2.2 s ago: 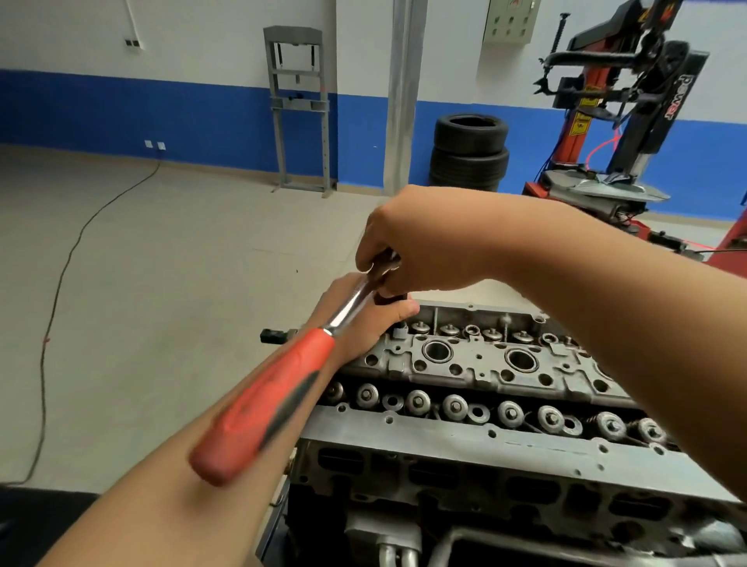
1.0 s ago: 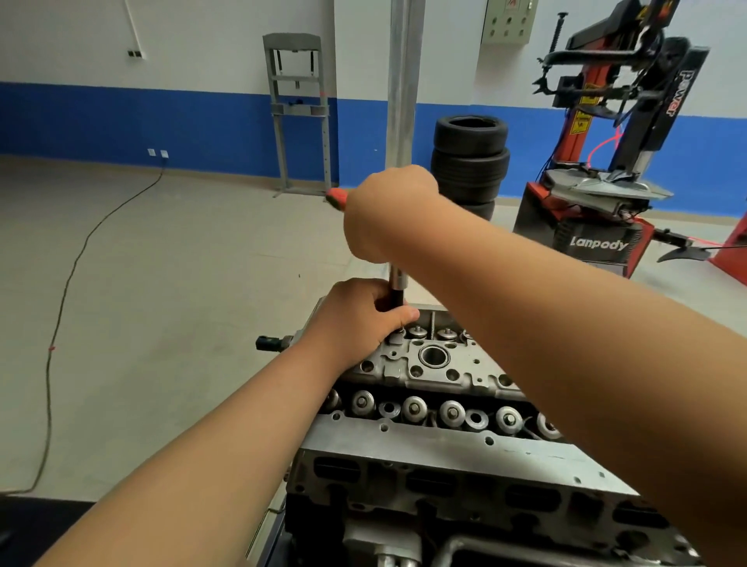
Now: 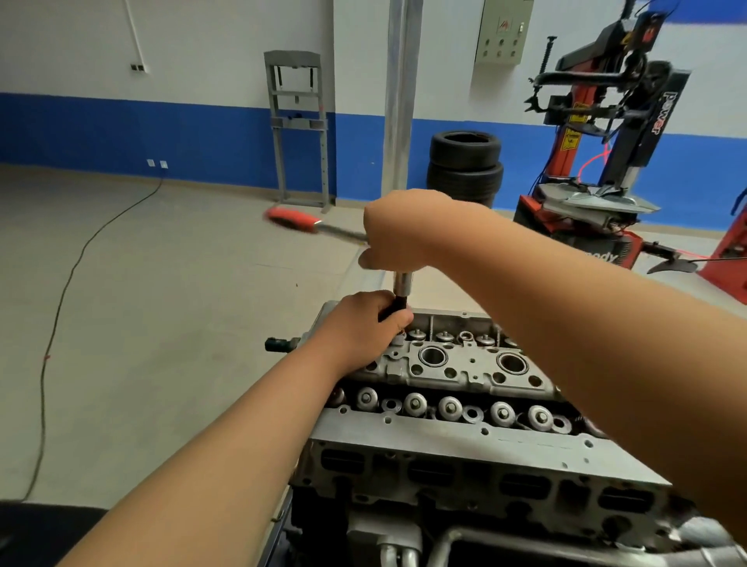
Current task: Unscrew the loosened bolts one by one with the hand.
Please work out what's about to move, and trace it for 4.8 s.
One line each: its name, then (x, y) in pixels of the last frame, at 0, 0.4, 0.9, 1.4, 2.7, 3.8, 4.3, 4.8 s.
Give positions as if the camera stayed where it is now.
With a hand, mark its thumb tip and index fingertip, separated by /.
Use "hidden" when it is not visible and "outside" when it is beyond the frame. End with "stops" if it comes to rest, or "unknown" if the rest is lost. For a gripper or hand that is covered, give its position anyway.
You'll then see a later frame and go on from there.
red-handled ratchet wrench: (321, 227) (282, 298) (287, 252) (287, 251) (276, 299) (274, 289) (275, 270) (279, 230)
left hand: (411, 308)/(409, 316) (413, 308)/(401, 322) (408, 308)/(408, 309) (416, 309)/(394, 319) (403, 307)/(410, 308) (411, 307)/(396, 315) (405, 301)/(404, 322) (411, 303)/(411, 305)
right hand: (367, 250)/(383, 247) (372, 271)/(380, 272) (350, 266)/(372, 261) (361, 248)/(376, 248) (358, 271)/(367, 272) (364, 265)/(383, 262) (379, 262)/(372, 258) (383, 234)/(380, 228)

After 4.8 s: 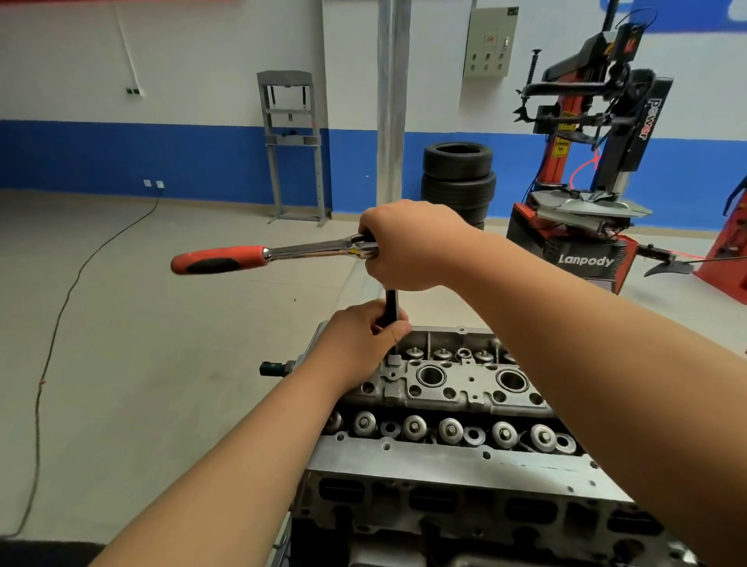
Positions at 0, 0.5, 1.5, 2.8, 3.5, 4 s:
red-handled ratchet wrench: (271, 254) (245, 260) (210, 272) (286, 247) (193, 332) (280, 249)
long metal socket bit: (391, 304) (346, 303) (313, 320) (325, 324) (319, 326) (311, 332)
left hand: (407, 321)/(407, 323) (368, 293)/(357, 292) (330, 314)/(332, 329) (327, 318)/(332, 332) (335, 312)/(341, 343) (320, 329)/(309, 349)
right hand: (376, 253)/(373, 247) (339, 267)/(341, 256) (310, 289)/(312, 278) (310, 279)/(322, 283) (273, 309)/(282, 314) (313, 278)/(299, 270)

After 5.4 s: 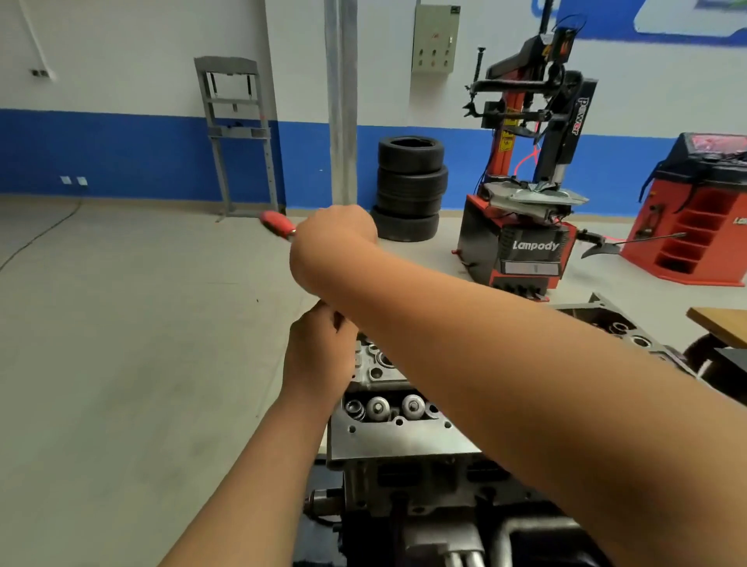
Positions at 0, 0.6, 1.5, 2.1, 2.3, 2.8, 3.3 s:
red-handled ratchet wrench: (291, 231) (243, 343) (250, 351) (249, 356) (243, 347) (251, 257) (274, 242)
left hand: (338, 316)/(336, 337) (339, 314)/(344, 291) (340, 314)/(355, 310) (334, 319)/(337, 294) (336, 313)/(346, 304) (352, 315)/(357, 330) (335, 320)/(332, 335)
right hand: (322, 250)/(328, 250) (291, 315)/(305, 289) (295, 326)/(313, 296) (285, 320)/(297, 305) (278, 314)/(308, 299) (295, 261)/(304, 266) (311, 265)/(316, 265)

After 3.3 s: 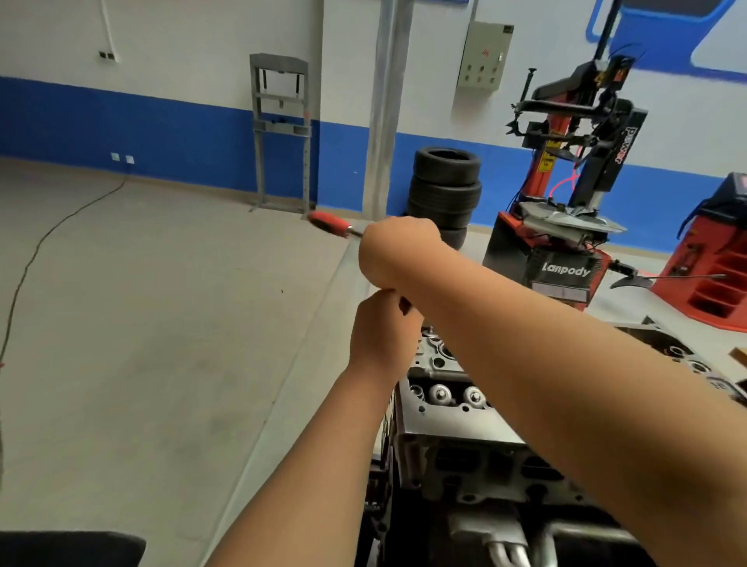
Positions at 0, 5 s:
red-handled ratchet wrench: (350, 230) (328, 246)
right hand: (382, 256)/(384, 257) (379, 250)/(399, 263)

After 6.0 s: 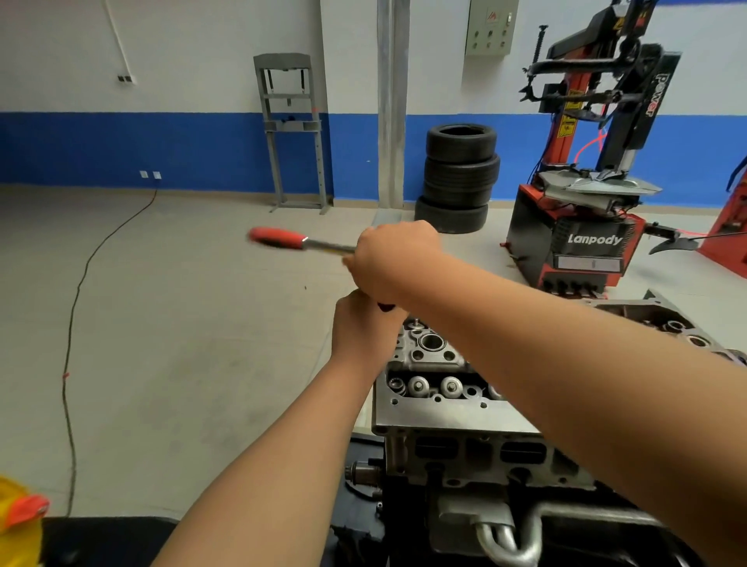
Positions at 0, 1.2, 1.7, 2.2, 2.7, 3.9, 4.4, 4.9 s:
red-handled ratchet wrench: (309, 243) (333, 233) (296, 254) (291, 261) (322, 233) (315, 241) (319, 331) (297, 253)
right hand: (362, 255)/(378, 257) (364, 254)/(374, 249) (346, 252)/(369, 241) (347, 261)/(363, 248) (370, 258)/(379, 247) (377, 271)/(376, 257) (367, 282)/(365, 275) (377, 273)/(377, 264)

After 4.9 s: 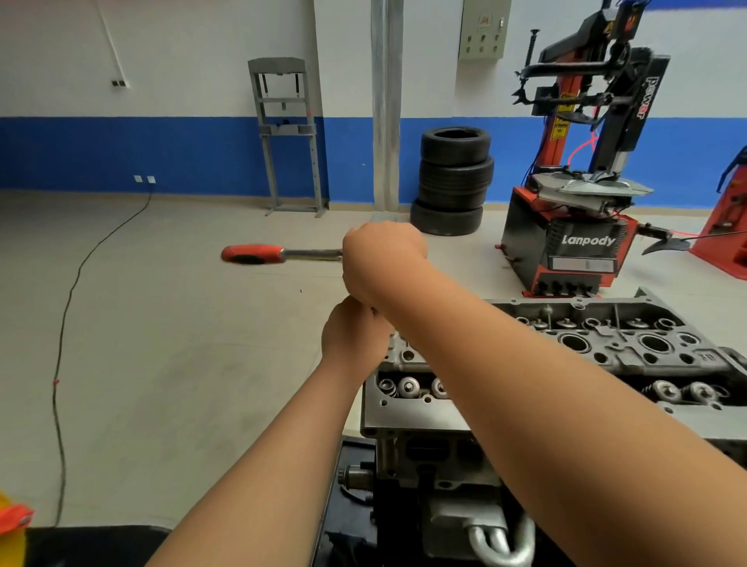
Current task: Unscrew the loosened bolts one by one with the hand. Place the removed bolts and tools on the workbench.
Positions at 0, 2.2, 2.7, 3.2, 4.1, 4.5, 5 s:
red-handled ratchet wrench: (286, 254) (315, 335) (286, 255) (270, 303) (467, 245) (459, 250) (531, 218)
long metal socket bit: hidden (378, 312) hidden hidden (387, 290) (388, 291) (372, 263)
left hand: (368, 309)/(368, 322) (385, 297)/(382, 295) unknown
right hand: (367, 274)/(367, 264) (358, 285)/(353, 263) (373, 289)/(368, 232) (360, 279)/(342, 255) (443, 261)/(449, 251) (378, 231)/(419, 268) (459, 117)/(458, 180)

